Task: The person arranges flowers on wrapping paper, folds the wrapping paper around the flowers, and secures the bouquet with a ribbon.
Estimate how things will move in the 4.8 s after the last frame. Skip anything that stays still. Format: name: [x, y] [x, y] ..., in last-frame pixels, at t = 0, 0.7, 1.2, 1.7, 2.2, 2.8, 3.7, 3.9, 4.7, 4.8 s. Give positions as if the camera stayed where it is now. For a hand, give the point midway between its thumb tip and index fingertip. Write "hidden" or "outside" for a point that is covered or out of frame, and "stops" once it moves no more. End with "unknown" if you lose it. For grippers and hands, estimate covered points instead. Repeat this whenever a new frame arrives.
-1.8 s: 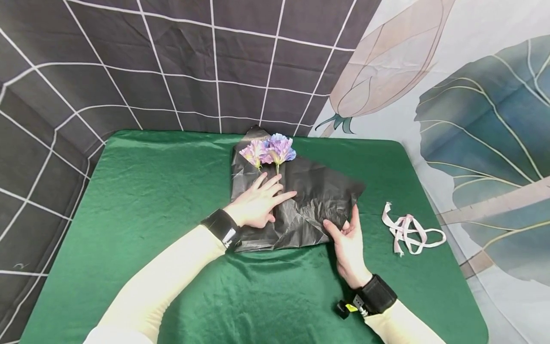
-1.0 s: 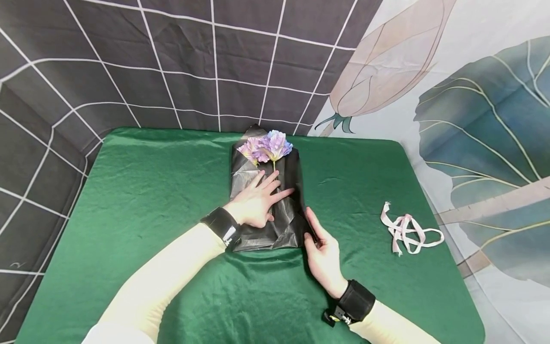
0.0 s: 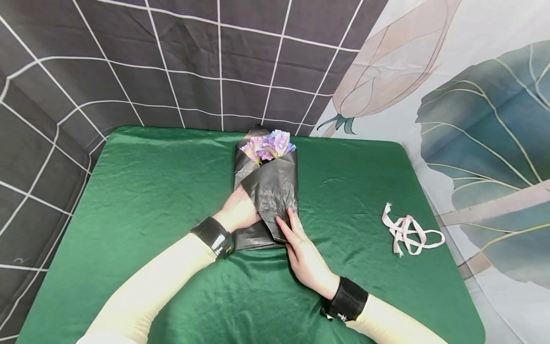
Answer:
black wrapping paper with purple flowers: [267, 193] [265, 192] [267, 193] [265, 193] [266, 192] [261, 192] [261, 191] [260, 191] [255, 192] [254, 192]
left hand: [275, 197] [268, 194] [267, 161] [283, 214] [271, 225] [269, 227] [272, 232] [272, 231] [264, 236] [264, 236]
right hand: [287, 233] [281, 235] [282, 237] [284, 233] [291, 231] [275, 233] [277, 228] [281, 226] [274, 230] [273, 230]

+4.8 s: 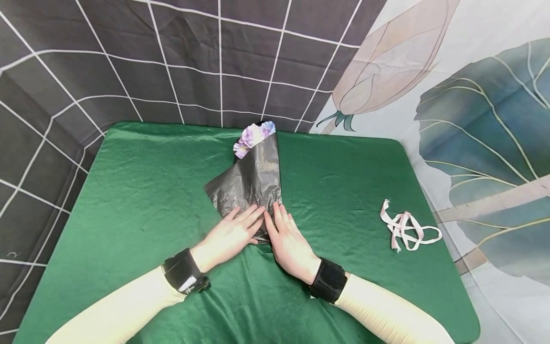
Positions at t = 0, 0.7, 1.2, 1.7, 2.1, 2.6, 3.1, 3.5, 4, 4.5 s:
left hand: [263, 232] [261, 232] [258, 233] [258, 238] [259, 242] [259, 244] [252, 241] [250, 241] [254, 242] [267, 246]
right hand: [273, 226] [270, 230] [271, 231] [272, 236] [271, 234] [266, 239] [269, 238] [267, 238] [266, 238] [272, 238]

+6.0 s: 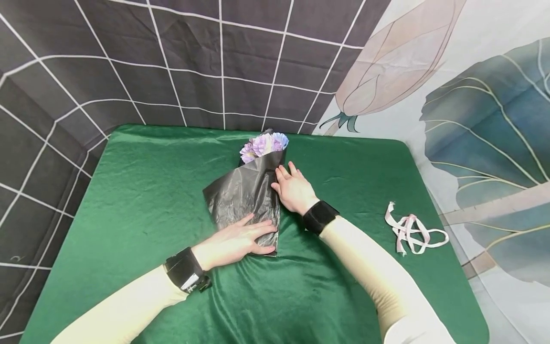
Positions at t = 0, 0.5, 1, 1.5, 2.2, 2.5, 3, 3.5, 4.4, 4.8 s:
left hand: [268, 250] [269, 251] [267, 250] [267, 249] [268, 248] [267, 248] [268, 248] [269, 249] [257, 225] [258, 226]
right hand: [278, 177] [280, 161] [278, 158] [277, 173] [279, 182] [278, 167] [275, 167] [266, 186] [264, 188] [260, 207]

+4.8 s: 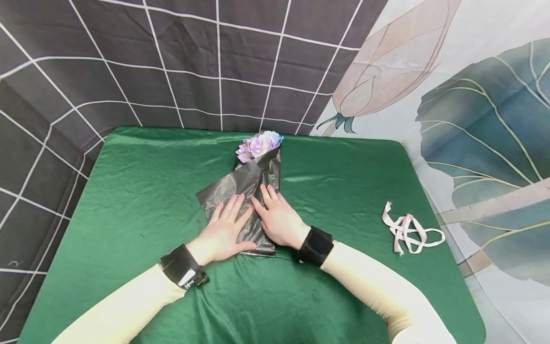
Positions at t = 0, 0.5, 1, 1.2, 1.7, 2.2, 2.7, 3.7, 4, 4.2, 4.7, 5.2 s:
left hand: [256, 227] [255, 227] [267, 195] [260, 189] unknown
right hand: [258, 208] [258, 233] stops

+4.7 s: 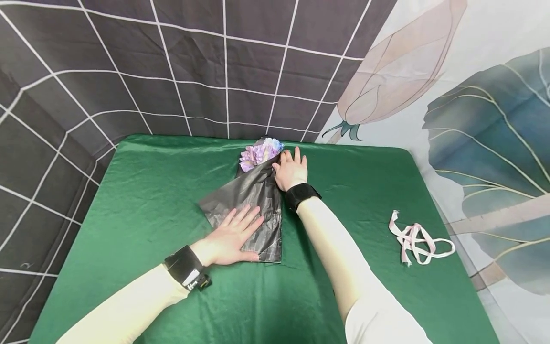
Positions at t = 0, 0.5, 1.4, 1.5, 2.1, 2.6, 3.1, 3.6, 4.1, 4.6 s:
left hand: [264, 239] [263, 238] [261, 237] [260, 237] [256, 240] [249, 242] [249, 242] [256, 235] [259, 235] [261, 233]
right hand: [281, 157] [281, 157] [262, 238] [262, 237] [275, 239] [278, 240] [278, 238] [291, 217] [292, 216] [277, 194]

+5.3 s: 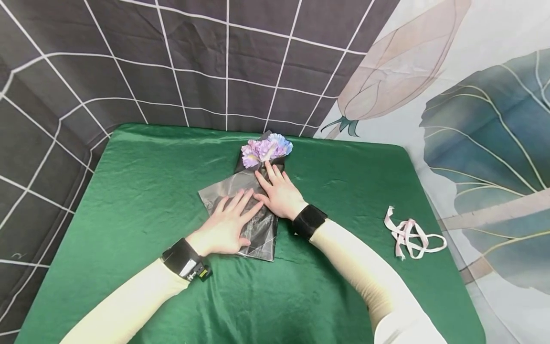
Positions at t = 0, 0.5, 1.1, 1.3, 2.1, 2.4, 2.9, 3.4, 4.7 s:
right hand: [258, 184] [263, 182] [265, 172] [268, 169] [276, 162] [277, 162] [279, 160] [282, 159] [287, 148]

